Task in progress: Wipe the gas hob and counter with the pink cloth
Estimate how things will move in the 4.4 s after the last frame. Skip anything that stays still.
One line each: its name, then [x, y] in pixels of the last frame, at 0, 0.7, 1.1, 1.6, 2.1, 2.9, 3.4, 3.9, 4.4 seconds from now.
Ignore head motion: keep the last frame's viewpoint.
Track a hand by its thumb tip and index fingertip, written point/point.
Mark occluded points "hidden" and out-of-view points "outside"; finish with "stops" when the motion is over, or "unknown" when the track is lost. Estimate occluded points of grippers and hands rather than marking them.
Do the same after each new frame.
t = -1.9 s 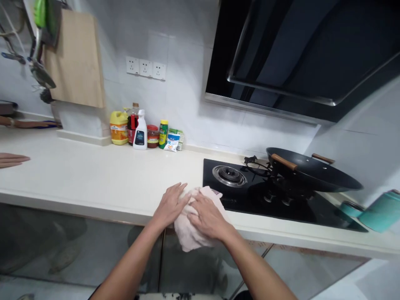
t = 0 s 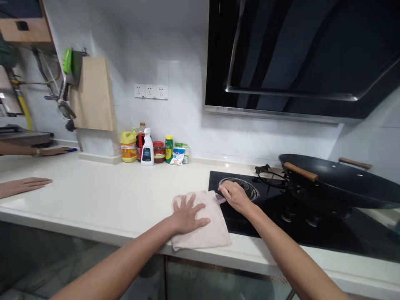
pink cloth: [201, 220] [207, 177] [208, 179] [199, 236] [200, 225] [193, 179] [174, 230] [160, 209] [189, 179]
left hand: [210, 221]/[204, 206] [214, 176]/[207, 173] [213, 177]/[208, 174] [205, 241]/[203, 219] [207, 228]/[205, 212] [197, 178]/[195, 175] [177, 233]/[180, 216] [167, 209]/[167, 197] [194, 178]/[190, 174]
right hand: [220, 188]/[220, 196] [208, 202]/[213, 208] [218, 191]/[220, 199] [219, 195]/[221, 205] [218, 199]/[222, 208] [215, 208]/[215, 210] [218, 205]/[218, 205] [213, 208]/[213, 204] [210, 216]/[208, 209]

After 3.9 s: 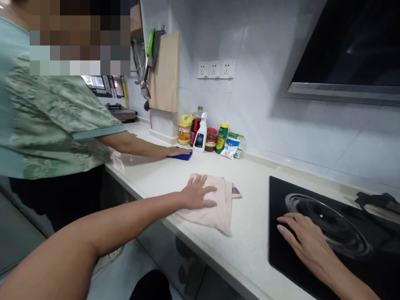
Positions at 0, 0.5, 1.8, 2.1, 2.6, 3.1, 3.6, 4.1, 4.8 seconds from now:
pink cloth: [209, 201] [241, 175] [174, 212] [156, 196] [183, 216] [245, 272] [245, 272] [162, 197] outside
left hand: [217, 205]/[216, 189] [248, 176]/[243, 169] [158, 226]/[171, 204] [144, 208]/[152, 191] [173, 233]/[178, 210] [236, 288]/[239, 262] [226, 278]/[233, 263] [152, 210]/[158, 191] outside/[297, 294]
right hand: [280, 229]/[277, 222] [273, 239]/[271, 227] [283, 235]/[276, 224] [283, 236]/[276, 224] [282, 235]/[277, 223] [286, 232]/[278, 227] [289, 232]/[280, 226] [286, 227]/[279, 226] [292, 223]/[292, 232]

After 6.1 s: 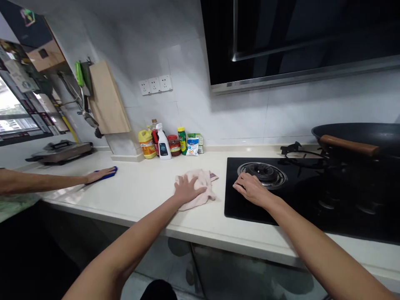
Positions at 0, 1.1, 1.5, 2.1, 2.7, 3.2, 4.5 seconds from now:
pink cloth: [196, 187] [171, 185] [196, 167] [217, 174] [196, 218] [194, 171] [193, 175]
left hand: [206, 189]/[197, 178] [177, 184]/[173, 177] [203, 165]/[195, 162] [226, 173]/[222, 169] [194, 226]/[197, 210] [200, 171]/[195, 166] [199, 172]/[194, 168]
right hand: [234, 185]/[235, 190] [233, 190]/[233, 191] [229, 193]/[234, 193] [240, 179]/[241, 179] [237, 185]/[238, 188] [232, 188]/[232, 187] [233, 189]/[235, 188]

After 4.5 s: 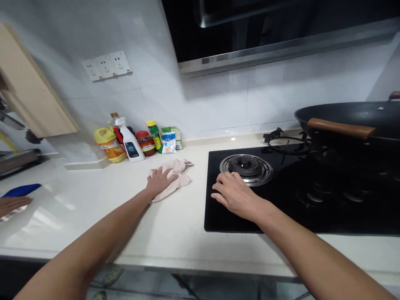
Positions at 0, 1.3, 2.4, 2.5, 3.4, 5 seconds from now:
pink cloth: [170, 179] [197, 226] [198, 226] [201, 204] [211, 182] [250, 154]
left hand: [176, 175]/[171, 170] [198, 214]/[200, 198] [182, 183]/[187, 179] [182, 182]/[186, 177] [180, 181]/[184, 182] [193, 197]/[196, 196]
right hand: [214, 195]/[216, 193] [205, 207]/[207, 208] [188, 221]/[191, 211] [191, 196]/[194, 191] [201, 184]/[204, 174] [235, 150]/[240, 145]

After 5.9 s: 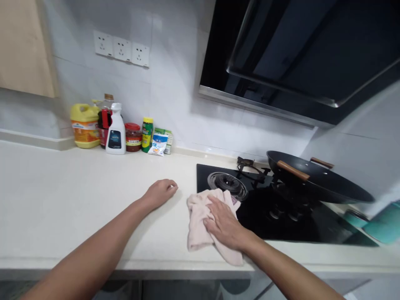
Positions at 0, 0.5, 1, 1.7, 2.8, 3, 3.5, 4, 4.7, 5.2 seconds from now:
pink cloth: [211, 222] [249, 206] [257, 186] [239, 223] [243, 223] [240, 226] [192, 219] [176, 240] [276, 252] [231, 210]
right hand: [206, 222]/[206, 210] [249, 194]/[247, 190] [245, 176]/[248, 178] [227, 215]/[232, 209] [259, 200]/[257, 188] [238, 212]/[236, 201] [175, 225]/[179, 214] [162, 251]/[169, 227] [270, 234]/[274, 236] [224, 199]/[224, 192]

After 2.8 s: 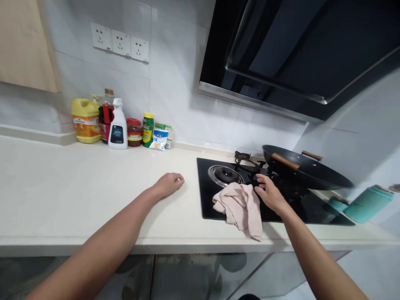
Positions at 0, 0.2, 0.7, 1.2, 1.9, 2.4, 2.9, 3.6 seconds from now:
pink cloth: [240, 208] [238, 210] [195, 205] [182, 222] [268, 230] [229, 197] [197, 204] [201, 225]
left hand: [182, 182]/[183, 184] [181, 183]/[183, 184] [181, 181]/[182, 183] [180, 180]/[180, 182] [180, 181]/[180, 183] [179, 181]/[180, 183] [178, 182]/[180, 184] [206, 236]/[201, 206]
right hand: [254, 187]/[252, 177] [235, 197]/[234, 188] [180, 209]/[183, 200] [172, 229]/[175, 211] [263, 214]/[267, 216] [222, 188]/[222, 182] [190, 204]/[188, 197] [232, 204]/[227, 205]

